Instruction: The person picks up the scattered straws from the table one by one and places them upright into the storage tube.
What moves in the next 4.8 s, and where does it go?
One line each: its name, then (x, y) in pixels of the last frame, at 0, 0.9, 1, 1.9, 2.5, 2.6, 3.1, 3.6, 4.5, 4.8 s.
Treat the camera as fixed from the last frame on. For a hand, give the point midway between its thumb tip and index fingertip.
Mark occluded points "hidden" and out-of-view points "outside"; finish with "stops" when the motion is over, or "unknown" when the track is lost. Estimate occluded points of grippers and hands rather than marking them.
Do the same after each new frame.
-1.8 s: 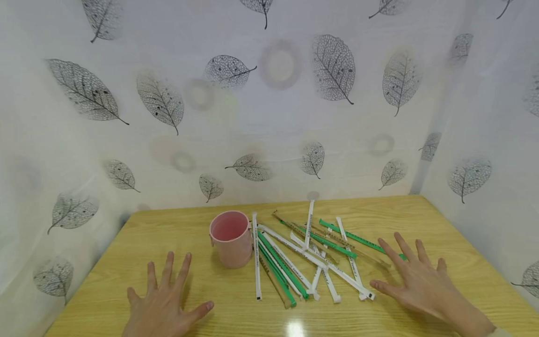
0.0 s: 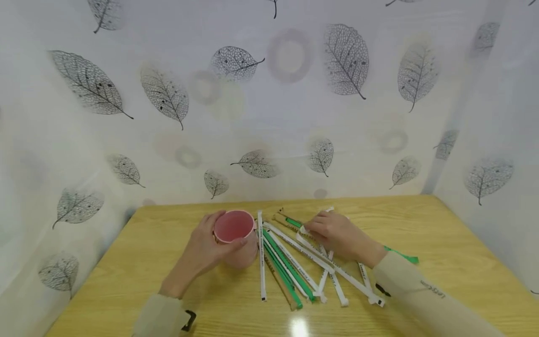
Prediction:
white wrapped straw: (320, 227) (301, 205) (294, 200) (248, 205) (249, 220) (249, 222) (249, 221) (249, 214) stops
white wrapped straw: (340, 271) (340, 271) (340, 271) (340, 271) (340, 271) (340, 271) (340, 271) (340, 271) (339, 271) (335, 262)
left hand: (235, 226) (233, 232) (233, 232) (228, 232) (228, 233) (228, 234) (227, 235) (228, 234) (223, 235) (223, 236)
right hand: (307, 232) (294, 186) (290, 182) (247, 183) (248, 201) (247, 204) (249, 205) (279, 212) (304, 242) (302, 237)

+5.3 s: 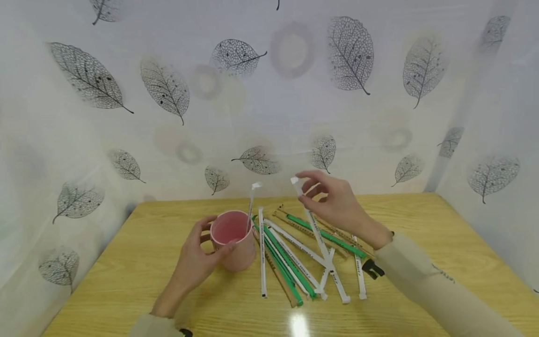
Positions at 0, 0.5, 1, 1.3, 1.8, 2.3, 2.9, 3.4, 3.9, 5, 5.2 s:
white wrapped straw: (314, 226) (282, 195) (261, 186) (256, 191) (249, 201) (245, 207) (246, 210) (231, 209) stops
white wrapped straw: (358, 259) (358, 259) (358, 259) (358, 259) (358, 259) (358, 259) (358, 259) (358, 259) (358, 259) (356, 244) (353, 233)
right hand: (298, 189) (287, 164) (271, 158) (261, 166) (247, 178) (242, 186) (244, 193) (296, 201) (341, 212) (349, 206) (349, 191)

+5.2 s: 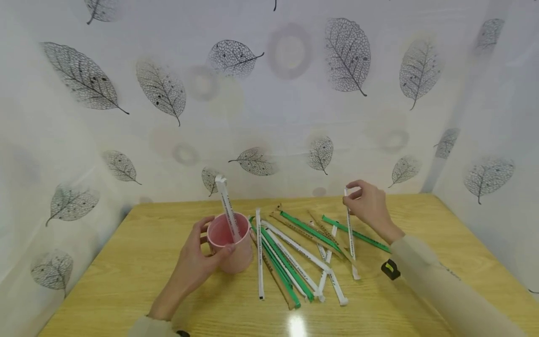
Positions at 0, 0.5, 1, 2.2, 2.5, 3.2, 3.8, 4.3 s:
white wrapped straw: (350, 234) (333, 206) (286, 177) (244, 208) (244, 216) (226, 212) stops
right hand: (346, 192) (338, 161) (293, 148) (241, 187) (240, 197) (254, 192) (323, 237) (333, 264)

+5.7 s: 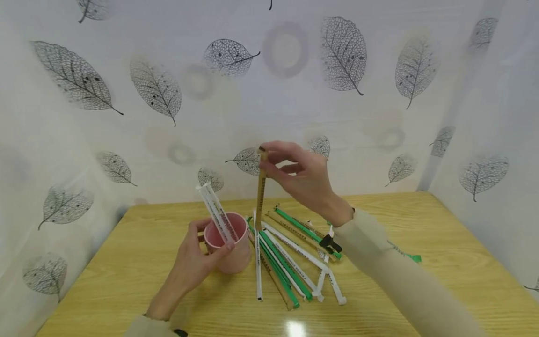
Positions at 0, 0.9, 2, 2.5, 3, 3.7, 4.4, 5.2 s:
brown wrapped straw: (261, 191) (241, 204) (241, 213) (224, 207) stops
white wrapped straw: (296, 246) (296, 246) (296, 246) (296, 246) (295, 245) (295, 243) (304, 233) (298, 193)
right hand: (263, 160) (236, 184) (241, 195) (283, 226) (320, 270) (329, 261) (330, 231) (315, 174)

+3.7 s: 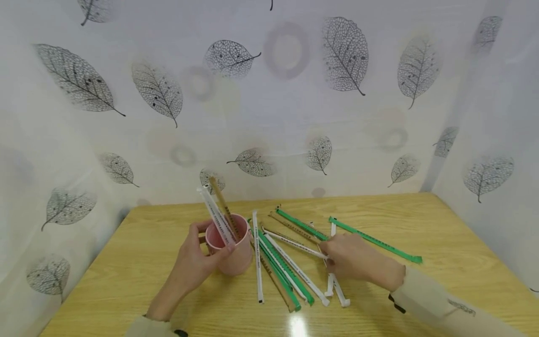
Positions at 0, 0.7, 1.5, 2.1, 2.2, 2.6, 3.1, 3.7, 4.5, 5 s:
white wrapped straw: (296, 244) (305, 234) (299, 196) (266, 183) (259, 180) (240, 191) (240, 209) (241, 218) (238, 211) (238, 211)
right hand: (331, 263) (331, 232) (316, 175) (277, 152) (270, 148) (245, 164) (238, 188) (236, 203) (258, 245) (265, 293)

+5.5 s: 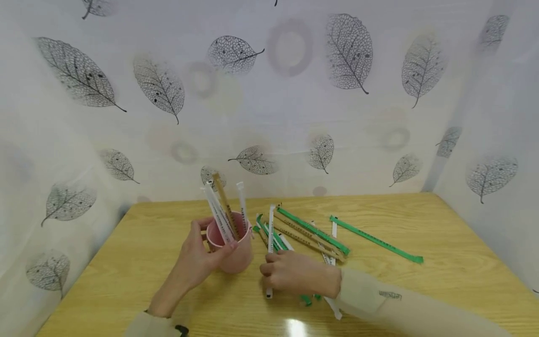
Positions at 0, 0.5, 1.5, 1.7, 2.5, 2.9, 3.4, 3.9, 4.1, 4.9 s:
white wrapped straw: (270, 251) (279, 239) (281, 193) (268, 191) (245, 201) (242, 214) (241, 214) (234, 209) stops
right hand: (272, 287) (274, 265) (283, 167) (277, 157) (241, 175) (234, 192) (237, 192) (270, 225) (295, 252) (327, 289)

